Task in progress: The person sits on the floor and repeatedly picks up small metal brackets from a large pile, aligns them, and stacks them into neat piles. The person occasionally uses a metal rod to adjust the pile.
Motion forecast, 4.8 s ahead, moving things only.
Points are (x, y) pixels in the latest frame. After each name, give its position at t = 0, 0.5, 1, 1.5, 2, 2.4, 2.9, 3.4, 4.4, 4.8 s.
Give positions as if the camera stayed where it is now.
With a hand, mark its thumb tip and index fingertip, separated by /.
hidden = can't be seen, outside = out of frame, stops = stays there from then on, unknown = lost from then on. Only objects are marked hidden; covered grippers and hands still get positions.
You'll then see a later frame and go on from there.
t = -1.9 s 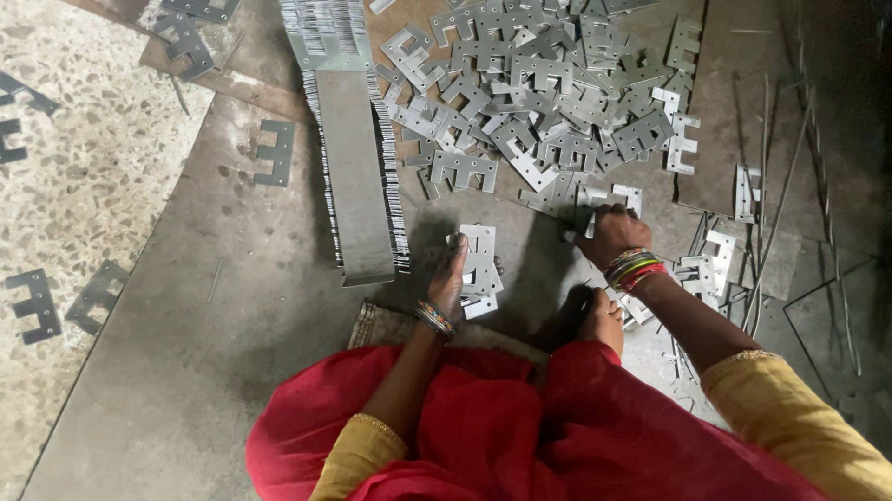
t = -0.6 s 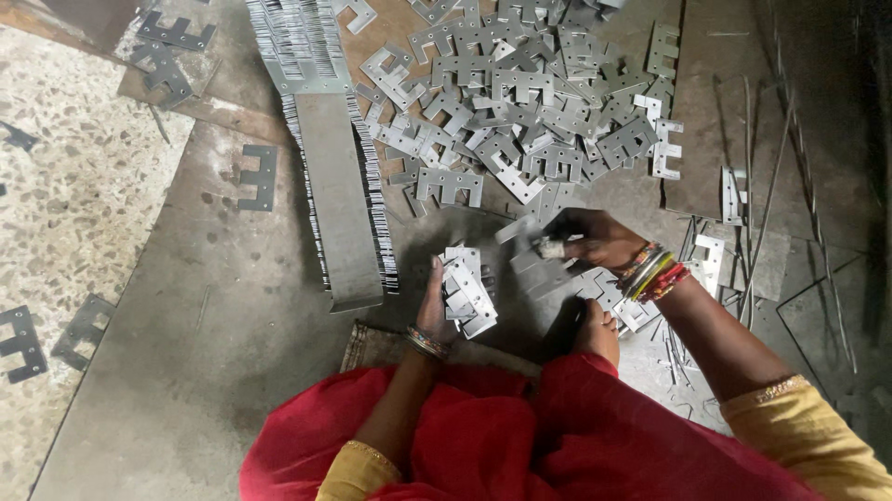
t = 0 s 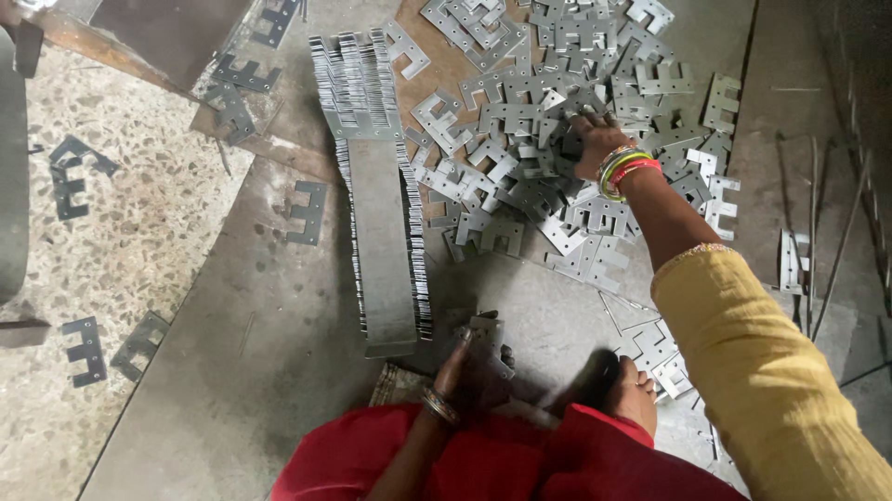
stack of E-shaped metal plates: (486, 351) (489, 350) (488, 355) (481, 361) (476, 361) (474, 355) (472, 363) (468, 358) (477, 355) (488, 349)
E-shaped metal plate: hidden hidden hidden (507, 258) (517, 271) (485, 352) hidden hidden hidden hidden
E-shaped metal plate: hidden hidden hidden hidden hidden hidden hidden (497, 296) (504, 280) (501, 314)
left hand: (466, 330)/(498, 330) (468, 325)/(501, 332) (460, 338)/(497, 335) (461, 333)/(491, 334) (431, 328)/(486, 331) (420, 325)/(478, 320) (434, 321)/(474, 325) (414, 323)/(480, 327) (438, 314)/(493, 322) (430, 315)/(487, 303)
right hand: (579, 162)/(574, 113) (580, 263)/(566, 222) (432, 200)/(425, 156) (517, 303)/(515, 295) (537, 269)/(530, 251) (541, 348)/(509, 316) (543, 340)/(551, 320) (518, 413)/(499, 386) (517, 302)/(534, 266) (535, 317)/(527, 288)

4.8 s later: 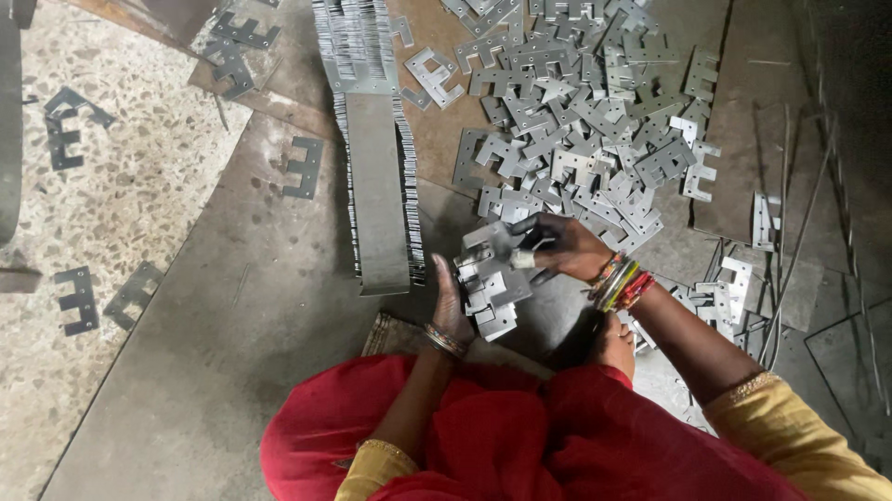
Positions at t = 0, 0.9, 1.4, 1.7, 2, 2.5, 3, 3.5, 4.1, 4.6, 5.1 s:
stack of E-shaped metal plates: (486, 292) (531, 282) (524, 283) (525, 282) (517, 283) (516, 284) (517, 280) (513, 280) (509, 282) stops
E-shaped metal plate: hidden hidden hidden hidden hidden hidden (643, 238) (591, 258) hidden hidden hidden
left hand: (430, 257)/(486, 249) (521, 246)/(547, 260) (512, 247)/(538, 259) (500, 237)/(543, 255) (506, 249)/(535, 262) (511, 264)/(528, 267) (504, 255)/(528, 264) (504, 263)/(525, 265) (506, 272)/(526, 272) (498, 272)/(512, 268) (492, 268)/(513, 266)
right hand: (533, 261)/(526, 236) (638, 222)/(656, 176) (605, 269)/(592, 244) (608, 227)/(635, 181) (642, 219)/(638, 202) (614, 214)/(613, 176) (641, 234)/(664, 218) (615, 255)/(614, 241) (613, 234)/(619, 224) (618, 251)/(612, 215) (583, 256)/(581, 236)

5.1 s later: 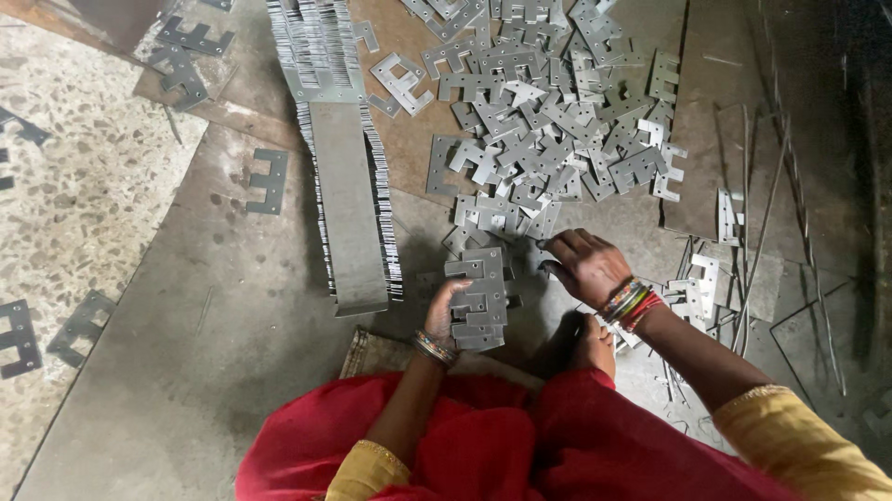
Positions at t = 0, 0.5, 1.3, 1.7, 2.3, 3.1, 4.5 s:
stack of E-shaped metal plates: (477, 298) (464, 294) (446, 305) (447, 299) (442, 297) (370, 226) (339, 234)
E-shaped metal plate: hidden hidden hidden (526, 272) (472, 275) hidden hidden
left hand: (464, 283)/(485, 280) (444, 281)/(479, 277) (415, 277)/(441, 271) (436, 289)/(451, 286) (450, 285)/(459, 272) (358, 270)/(354, 213) (242, 207)/(297, 182)
right hand: (554, 266)/(550, 246) (514, 281)/(527, 262) (490, 274)/(496, 254) (522, 291)/(525, 257) (485, 284)/(483, 261) (370, 259)/(363, 186) (373, 258)/(372, 187)

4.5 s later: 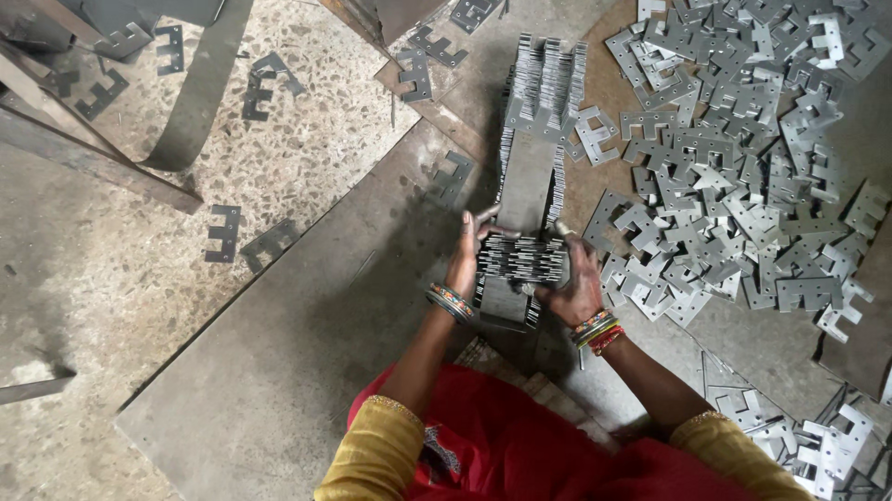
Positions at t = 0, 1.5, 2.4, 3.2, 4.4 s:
stack of E-shaped metal plates: (523, 259) (525, 261) (521, 267) (532, 274) (535, 137)
left hand: (463, 211)/(504, 204) (475, 201)/(498, 207) (478, 227)/(487, 203) (512, 242)/(513, 222) (507, 298)/(469, 261)
right hand: (537, 290)/(565, 229) (529, 304)/(561, 239) (528, 297)/(558, 243) (525, 302)/(560, 233) (603, 197)/(632, 138)

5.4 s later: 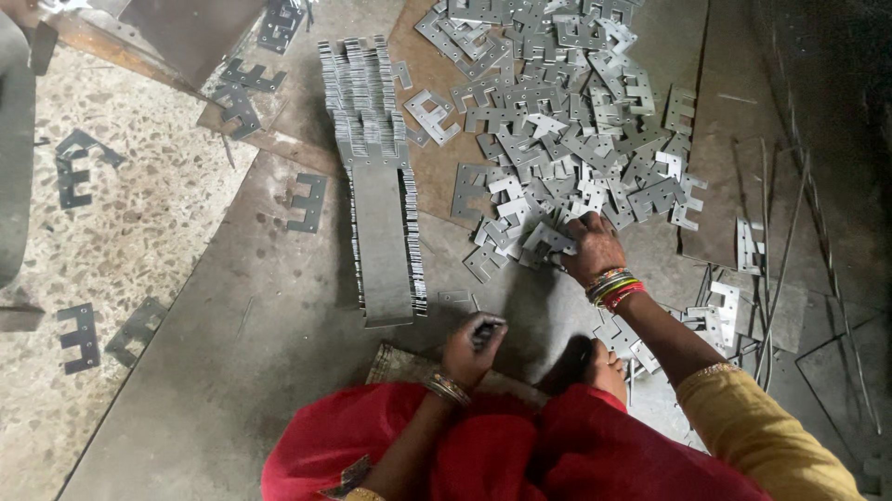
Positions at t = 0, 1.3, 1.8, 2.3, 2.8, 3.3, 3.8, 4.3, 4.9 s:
small stack of E-shaped metal plates: (549, 244) (508, 312) (497, 306) (495, 307) (492, 314) (491, 325) (490, 323) (489, 318) (482, 322)
E-shaped metal plate: hidden (574, 253) (572, 260) (517, 300) hidden hidden hidden hidden hidden
E-shaped metal plate: hidden hidden hidden hidden (635, 277) (710, 433) stops
E-shaped metal plate: hidden hidden hidden hidden hidden (568, 239) (564, 260) hidden hidden
E-shaped metal plate: hidden hidden hidden hidden hidden hidden hidden (569, 258) (549, 299)
left hand: (502, 331)/(501, 325) (497, 298)/(520, 303) (487, 298)/(486, 288) (485, 289)/(493, 280) (483, 292)/(501, 287) (491, 301)/(504, 301) (485, 300)/(499, 298) (459, 291)/(489, 286) (467, 291)/(485, 293)
right hand: (562, 257)/(565, 232) (582, 277)/(580, 245) (594, 270)/(586, 251) (536, 302)/(540, 280) (655, 270)/(652, 262) (606, 228)/(583, 204) (583, 265)/(568, 242) (588, 257)/(576, 242) (563, 290)/(557, 277)

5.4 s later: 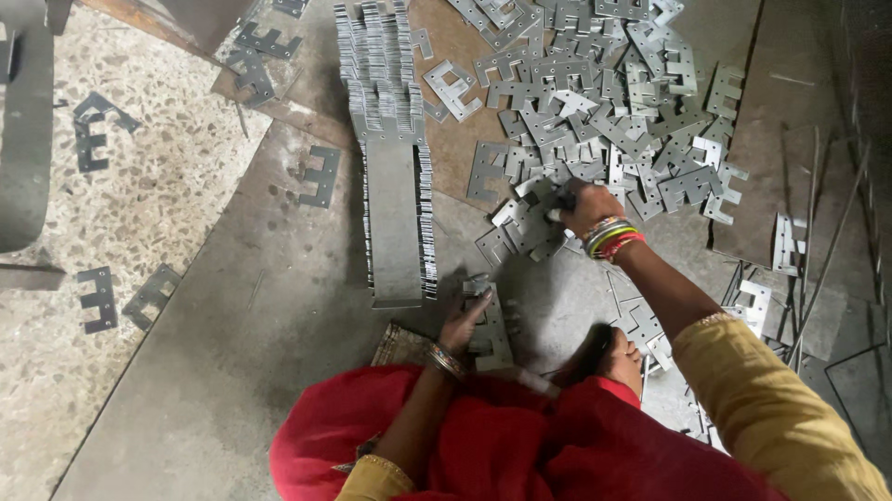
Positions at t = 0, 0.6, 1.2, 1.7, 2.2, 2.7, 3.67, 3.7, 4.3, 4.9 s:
small stack of E-shaped metal plates: (488, 326) (494, 315) (485, 311) (478, 308) (478, 310) (477, 311) (478, 312) (478, 311) (485, 312) (487, 314)
E-shaped metal plate: hidden hidden hidden hidden hidden hidden (577, 211) (577, 211) (568, 246) (497, 302)
left hand: (486, 295)/(495, 294) (490, 293)/(509, 303) (470, 287)/(495, 290) (474, 285)/(483, 285) (443, 277)/(477, 283) (452, 284)/(475, 279) (431, 281)/(483, 273) (431, 280)/(485, 274) (447, 280)/(495, 285) (450, 277)/(492, 283)
right hand: (561, 214)/(569, 194) (562, 262)/(539, 224) (516, 255)/(542, 212) (526, 267)/(533, 239) (536, 290)/(512, 263) (527, 269)/(514, 249) (564, 230)/(585, 211) (566, 228)/(588, 208) (558, 261)/(584, 229) (539, 303)/(532, 285)

